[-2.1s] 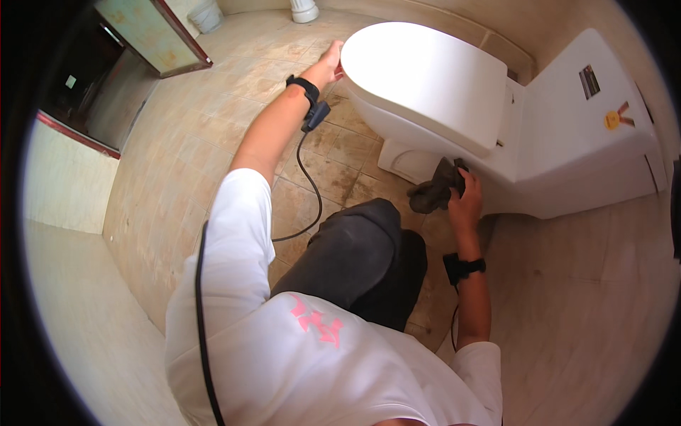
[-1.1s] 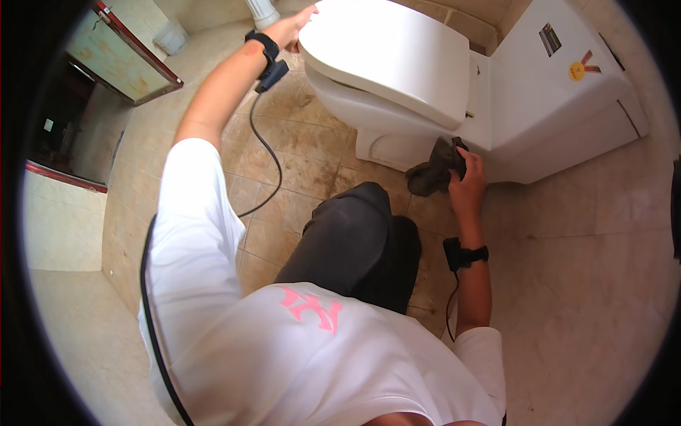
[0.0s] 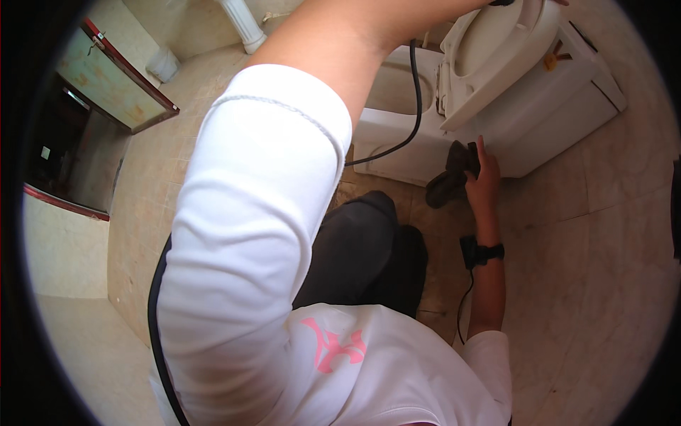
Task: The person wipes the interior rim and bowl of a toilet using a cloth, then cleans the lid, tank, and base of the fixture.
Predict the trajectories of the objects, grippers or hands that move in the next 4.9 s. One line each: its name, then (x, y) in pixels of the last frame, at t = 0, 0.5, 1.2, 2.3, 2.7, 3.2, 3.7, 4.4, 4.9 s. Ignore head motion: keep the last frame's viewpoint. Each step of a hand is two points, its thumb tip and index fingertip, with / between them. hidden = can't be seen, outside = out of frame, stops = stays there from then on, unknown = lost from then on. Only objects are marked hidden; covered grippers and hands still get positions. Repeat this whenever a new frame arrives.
dark gray cloth: (452, 174) (463, 186) (413, 168) (306, 92) (314, 113) (358, 144) (380, 159) (392, 147) (391, 170)
left hand: (566, 4)/outside (504, 53)/(486, 26) (381, 171)/(381, 147) (306, 93)/(302, 84) (323, 115)/(304, 112) (366, 150)/(342, 142) (390, 174)/(385, 166) (389, 155)/(399, 150) (384, 174)/(389, 166)
right hand: (467, 168)/(478, 132) (479, 182)/(489, 155) (424, 170)/(448, 156) (286, 101)/(289, 89) (310, 129)/(298, 120) (369, 155)/(355, 150) (398, 170)/(393, 162) (413, 160)/(406, 157) (407, 183)/(399, 177)

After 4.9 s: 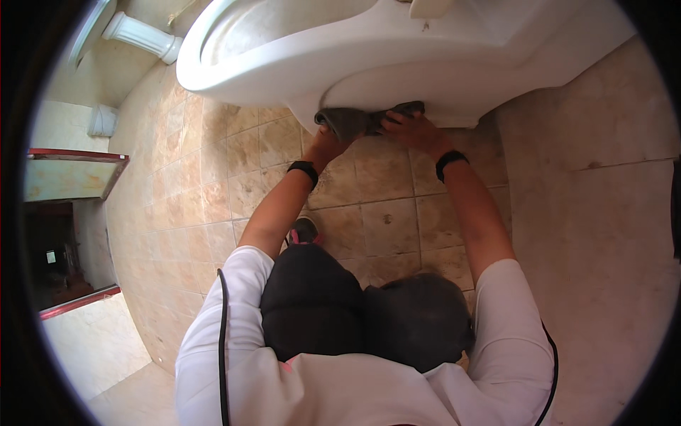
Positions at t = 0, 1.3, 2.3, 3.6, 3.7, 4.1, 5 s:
dark gray cloth: (367, 120) (413, 123) (434, 110) (364, 120) (354, 124) (331, 134) (474, 120)
left hand: (358, 128)/(361, 116) (398, 135)/(405, 132) (444, 120)/(450, 110) (360, 135)/(369, 133) (346, 139)/(354, 135) (326, 140)/(338, 129) (463, 122)/(465, 122)
right hand: (395, 131)/(381, 126) (432, 135)/(426, 127) (445, 122)/(457, 113) (345, 135)/(354, 122) (333, 138)/(340, 125) (338, 152)/(341, 139) (439, 117)/(454, 107)

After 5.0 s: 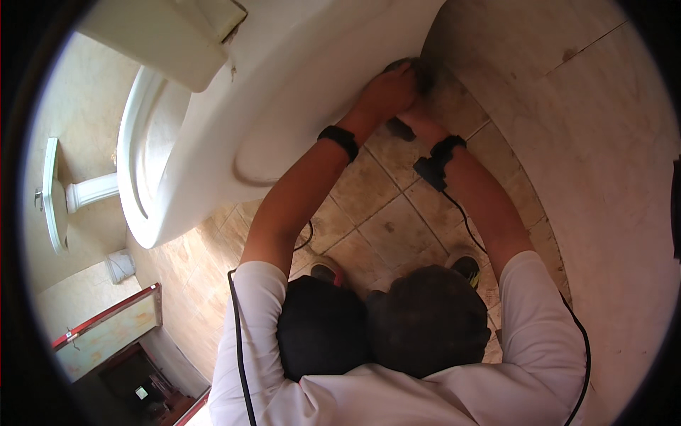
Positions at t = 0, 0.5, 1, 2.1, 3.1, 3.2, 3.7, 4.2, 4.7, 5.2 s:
dark gray cloth: (415, 78) (350, 123) (288, 190) (312, 186) (297, 180) (303, 180) (315, 147) (320, 145) (336, 165) (343, 150)
left hand: (402, 89)/(405, 87) (338, 144)/(344, 135) (283, 206)/(285, 196) (303, 206)/(303, 193) (299, 195)/(295, 189) (305, 197)/(301, 190) (312, 182)/(310, 176) (319, 162)/(319, 156) (332, 185)/(320, 172) (298, 173)/(287, 145)
right hand: (380, 97)/(390, 75) (344, 147)/(343, 120) (298, 201)/(290, 183) (323, 190)/(316, 166) (321, 182)/(303, 175) (325, 181)/(308, 174) (348, 129)/(322, 117) (350, 131)/(338, 130) (370, 154)/(345, 152) (399, 146)/(382, 107)

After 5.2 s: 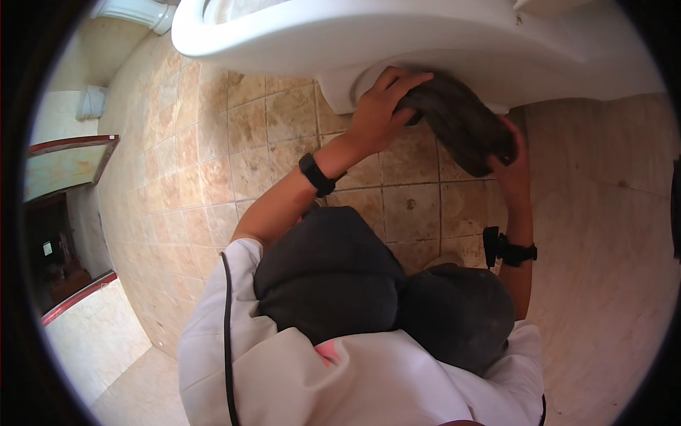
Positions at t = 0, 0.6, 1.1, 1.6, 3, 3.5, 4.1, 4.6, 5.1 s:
dark gray cloth: (460, 119) (438, 131) (432, 151) (456, 134) (413, 104) (553, 45) (469, 56) (450, 107) (518, 73)
left hand: (409, 107)/(428, 78) (395, 107)/(400, 82) (398, 115)/(418, 154) (432, 144)/(437, 102) (391, 119)/(406, 108) (530, 70)/(557, 50) (431, 80)/(461, 61) (431, 118)/(447, 112) (492, 94)/(498, 94)
right hand: (494, 149)/(503, 115) (471, 136)/(482, 116) (457, 161)/(468, 125) (474, 143)/(485, 121) (436, 116)/(433, 101) (568, 69)/(581, 39) (453, 79)/(495, 37) (445, 128)/(473, 98) (472, 77)/(518, 71)

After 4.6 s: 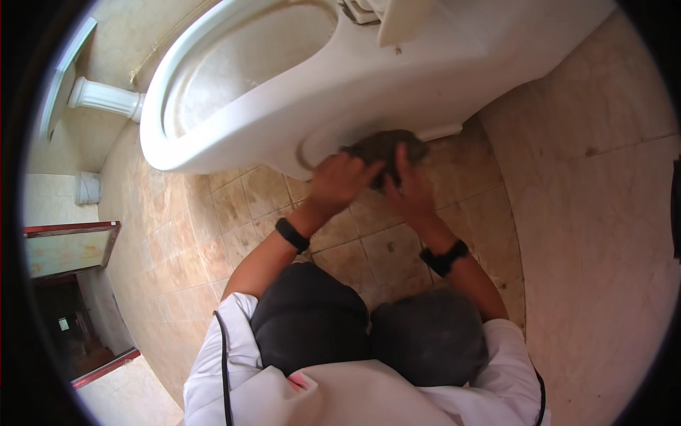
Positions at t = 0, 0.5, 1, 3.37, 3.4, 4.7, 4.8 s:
dark gray cloth: (383, 151) (437, 91) (311, 167) (305, 193) (307, 192) (457, 132) (445, 130)
left hand: (368, 168)/(378, 159) (412, 126)/(416, 124) (296, 191)/(295, 187) (294, 192)/(299, 199) (296, 190)/(299, 197) (458, 146)/(451, 132) (436, 137)/(432, 133)
right hand: (388, 171)/(401, 135) (403, 111)/(444, 87) (327, 179)/(322, 141) (315, 184)/(318, 184) (316, 182)/(319, 183) (474, 121)/(471, 118) (467, 125)/(468, 118)

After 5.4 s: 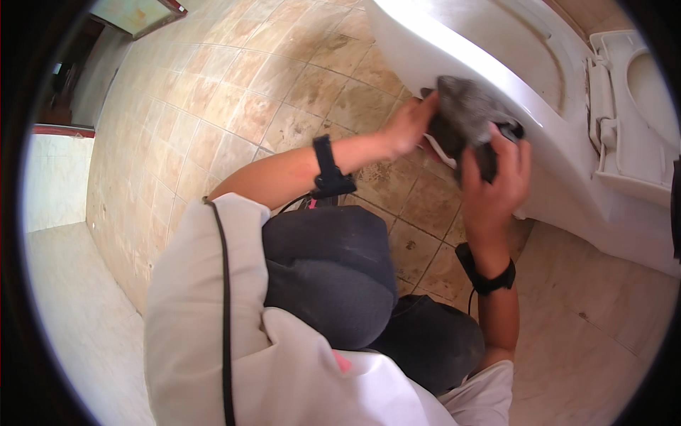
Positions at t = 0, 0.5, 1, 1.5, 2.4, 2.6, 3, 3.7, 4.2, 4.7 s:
dark gray cloth: (471, 120) (389, 100) (400, 102) (423, 101) (410, 90) (412, 96) (389, 142) (422, 115) (422, 114) (419, 140)
left hand: (438, 93)/(452, 106) (371, 69)/(387, 77) (383, 68)/(422, 80) (415, 81)/(438, 89) (398, 59)/(422, 68) (410, 76)/(426, 78) (378, 110)/(379, 117) (432, 130)/(432, 99) (423, 106)/(428, 114) (420, 133)/(423, 142)
right hand: (467, 147)/(486, 119) (392, 135)/(394, 109) (393, 143)/(399, 112) (408, 128)/(418, 111) (408, 122)/(420, 112) (407, 127)/(415, 115) (397, 161)/(404, 151) (443, 134)/(437, 119) (417, 126)/(409, 109) (423, 156)/(420, 141)

